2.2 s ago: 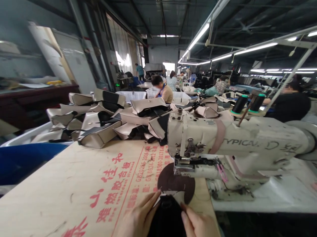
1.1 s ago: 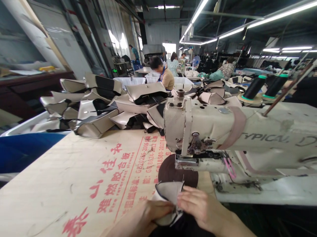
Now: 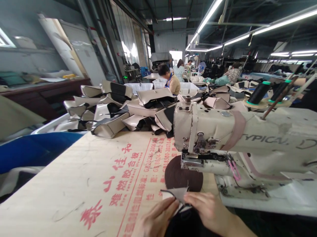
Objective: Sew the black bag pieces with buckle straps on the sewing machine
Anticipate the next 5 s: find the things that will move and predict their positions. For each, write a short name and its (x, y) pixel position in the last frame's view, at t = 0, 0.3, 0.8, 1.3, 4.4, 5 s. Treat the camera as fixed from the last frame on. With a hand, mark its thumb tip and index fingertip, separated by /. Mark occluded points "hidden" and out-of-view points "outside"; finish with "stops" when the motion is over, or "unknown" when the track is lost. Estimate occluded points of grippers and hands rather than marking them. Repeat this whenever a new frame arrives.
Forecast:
black and beige bag piece: (179, 214) (178, 201) (180, 201) (178, 203) (146, 178) (147, 180)
left hand: (170, 220)/(180, 205) (177, 191)/(184, 188) (182, 182)/(177, 191) (176, 183)/(176, 184) (179, 156)/(177, 154) (179, 155)/(176, 156)
right hand: (196, 204)/(184, 200) (193, 188)/(186, 186) (191, 192)/(189, 195) (189, 191)/(183, 190) unknown

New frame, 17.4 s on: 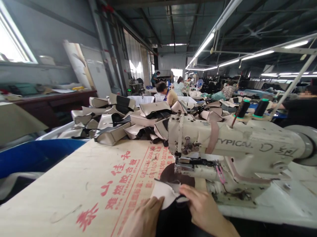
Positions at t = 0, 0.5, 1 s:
black and beige bag piece: (171, 209) (172, 201) (175, 201)
left hand: (155, 211)/(166, 202) (167, 200)/(179, 199) (176, 194)/(172, 202)
right hand: (195, 203)/(180, 194) (185, 201)/(177, 196) (184, 200)/(178, 199)

